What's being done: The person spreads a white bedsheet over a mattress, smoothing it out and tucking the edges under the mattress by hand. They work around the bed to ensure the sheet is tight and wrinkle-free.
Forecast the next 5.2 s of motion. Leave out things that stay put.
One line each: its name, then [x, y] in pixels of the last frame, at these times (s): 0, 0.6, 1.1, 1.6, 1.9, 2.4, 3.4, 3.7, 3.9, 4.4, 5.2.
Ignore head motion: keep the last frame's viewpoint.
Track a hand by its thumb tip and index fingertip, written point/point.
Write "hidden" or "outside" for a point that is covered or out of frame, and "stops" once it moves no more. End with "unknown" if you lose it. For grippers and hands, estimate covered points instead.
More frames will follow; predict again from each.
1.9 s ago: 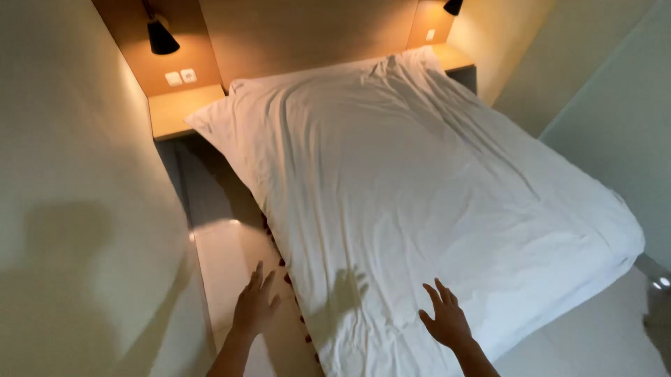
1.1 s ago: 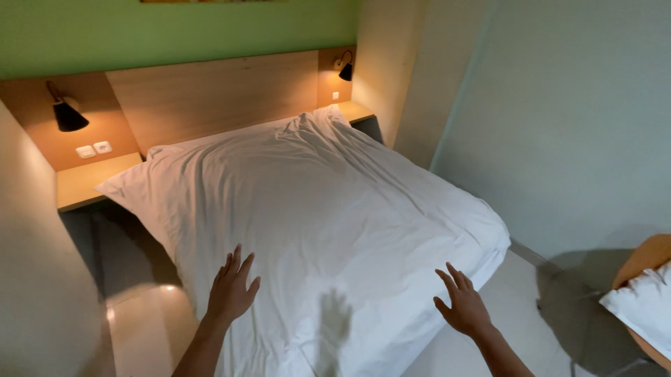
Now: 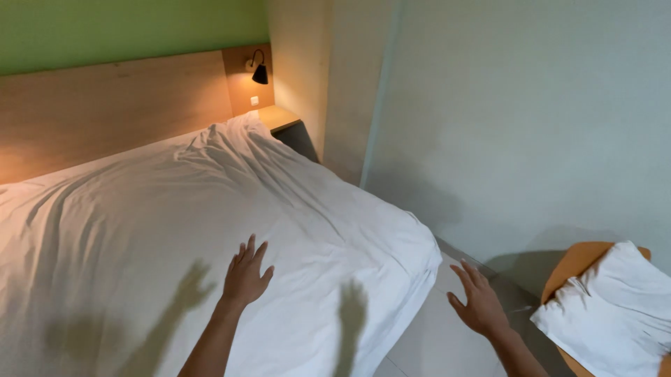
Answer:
left hand: [270, 267]/[263, 241] [319, 215]/[310, 196] [319, 203]/[306, 188] [330, 185]/[315, 175] [342, 175]/[326, 167] [361, 164]/[345, 159] [347, 149]/[333, 148] [335, 136]/[321, 135] [327, 131]/[314, 130] [301, 125]/[289, 125] [254, 127]/[242, 129]
right hand: [448, 294]/[454, 265] [448, 226]/[450, 206] [437, 193]/[433, 177] [419, 167]/[414, 153] [416, 160]/[410, 146] [405, 151]/[399, 140] [369, 130]/[361, 123] [356, 122]/[347, 113] [343, 118]/[335, 109] [307, 111]/[299, 104] [259, 111]/[250, 105]

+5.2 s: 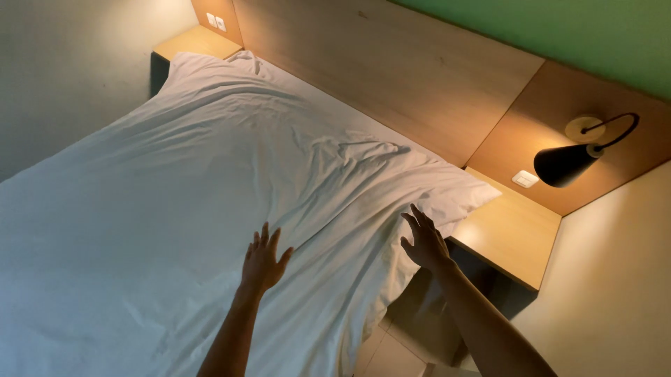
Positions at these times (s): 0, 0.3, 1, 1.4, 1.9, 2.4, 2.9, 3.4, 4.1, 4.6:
white bedsheet: [168, 225] [168, 225] [168, 225] [168, 225] [255, 176] [267, 175] [265, 169] [264, 173] [260, 170] [270, 172]
left hand: [291, 250]/[277, 229] [294, 222]/[281, 203] [322, 176]/[312, 165] [331, 166]/[323, 157] [336, 160]/[335, 148] [336, 158]/[337, 150] [333, 151]/[334, 147] [349, 166]/[346, 157] [366, 201]/[361, 186] [387, 220]/[377, 203]
right hand: [402, 240]/[403, 212] [401, 214]/[403, 189] [388, 165]/[387, 148] [367, 154]/[368, 143] [350, 165]/[356, 149] [355, 165]/[353, 154] [355, 151]/[352, 142] [357, 166]/[357, 156] [375, 197]/[374, 183] [383, 204]/[384, 189]

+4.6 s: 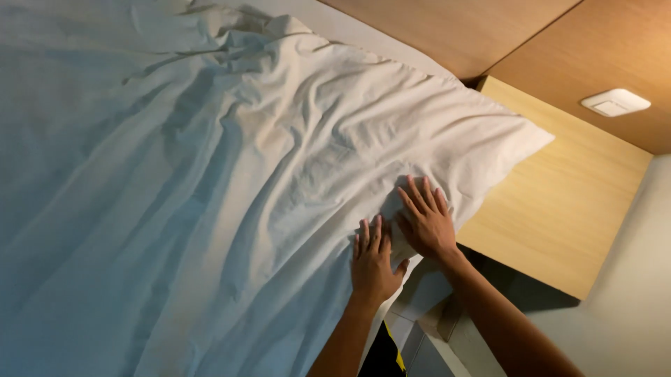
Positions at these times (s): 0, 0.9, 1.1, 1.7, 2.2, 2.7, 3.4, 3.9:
white bedsheet: [131, 199] [216, 189] [228, 196] [244, 205] [253, 203] [248, 212] [235, 199] [239, 188]
left hand: [405, 262]/[386, 224] [428, 274]/[403, 221] [426, 271]/[406, 222] [421, 271]/[409, 224] [418, 266]/[410, 220] [417, 271]/[409, 224] [467, 313]/[434, 250] [450, 353]/[460, 310]
right hand: [398, 220]/[401, 187] [421, 221]/[425, 191] [424, 222]/[428, 192] [426, 231]/[428, 194] [461, 246]/[431, 215] [454, 232]/[427, 207] [464, 251]/[450, 225] [487, 319]/[471, 267]

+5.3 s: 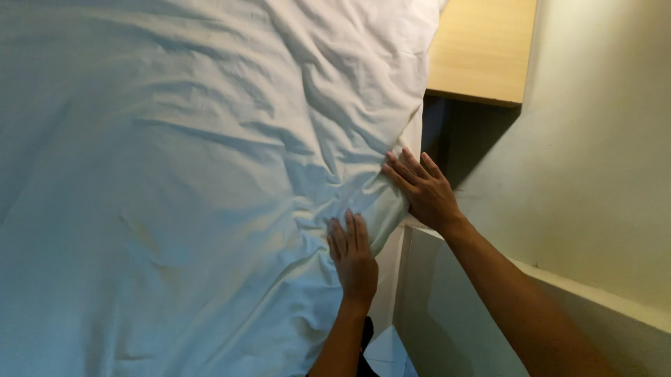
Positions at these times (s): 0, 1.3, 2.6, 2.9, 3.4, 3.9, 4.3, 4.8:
white bedsheet: [121, 173] [24, 223] outside outside outside outside outside outside
left hand: [358, 245]/[354, 216] [359, 255]/[347, 218] [312, 321]/[299, 284] [333, 328]/[323, 298] [303, 353]/[295, 332] outside outside outside
right hand: [400, 190]/[384, 165] [369, 229]/[363, 188] [367, 273]/[338, 250] [342, 304]/[325, 277] [369, 329]/[355, 309] outside/[359, 374] outside/[374, 373] outside

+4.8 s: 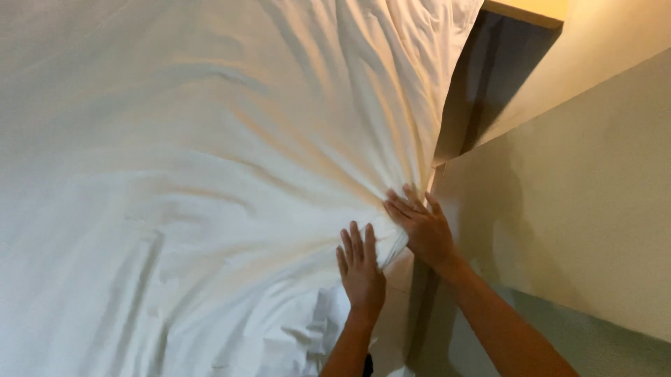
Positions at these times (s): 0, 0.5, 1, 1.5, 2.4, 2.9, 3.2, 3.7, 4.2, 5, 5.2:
white bedsheet: [136, 94] [152, 128] [152, 159] [157, 161] [142, 189] [150, 183] [156, 184] [166, 167] [185, 168] [83, 84] [83, 84]
left hand: [369, 259]/[366, 224] [404, 257]/[394, 235] [349, 266]/[337, 240] [383, 282]/[377, 254] [389, 314]/[370, 280] [374, 346]/[360, 301] [390, 338]/[375, 305] [425, 355]/[397, 309] [395, 343]/[381, 302] outside/[400, 359] outside
right hand: [410, 222]/[388, 202] [406, 242]/[392, 226] [414, 235]/[394, 213] [406, 263]/[383, 241] [405, 290]/[379, 271] [411, 300]/[380, 273] [402, 302]/[381, 290] [417, 306]/[398, 283] [436, 294]/[421, 276] [496, 317]/[487, 288] [532, 339]/[521, 298]

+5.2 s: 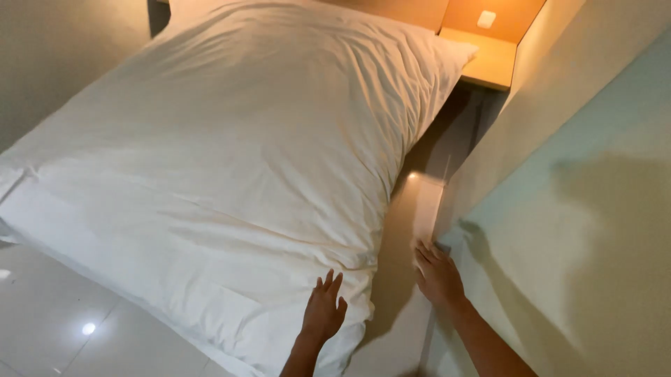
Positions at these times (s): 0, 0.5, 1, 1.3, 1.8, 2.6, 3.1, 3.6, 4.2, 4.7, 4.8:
left hand: [341, 299]/[338, 273] [281, 292]/[278, 258] [157, 263]/[154, 229] [95, 245]/[89, 211] [92, 214]/[88, 182] [103, 178]/[115, 151] [132, 197]/[151, 174] [146, 217]/[165, 195] [183, 271]/[197, 245] [232, 313]/[241, 290] [244, 311]/[252, 286]
right hand: [416, 266]/[414, 245] [401, 263]/[408, 232] [342, 221]/[351, 188] [279, 194]/[287, 159] [263, 182]/[271, 151] [258, 243]/[277, 215] [240, 314]/[274, 289] [244, 317]/[275, 292] [299, 328]/[316, 292] [309, 325]/[320, 294] [308, 317]/[319, 288]

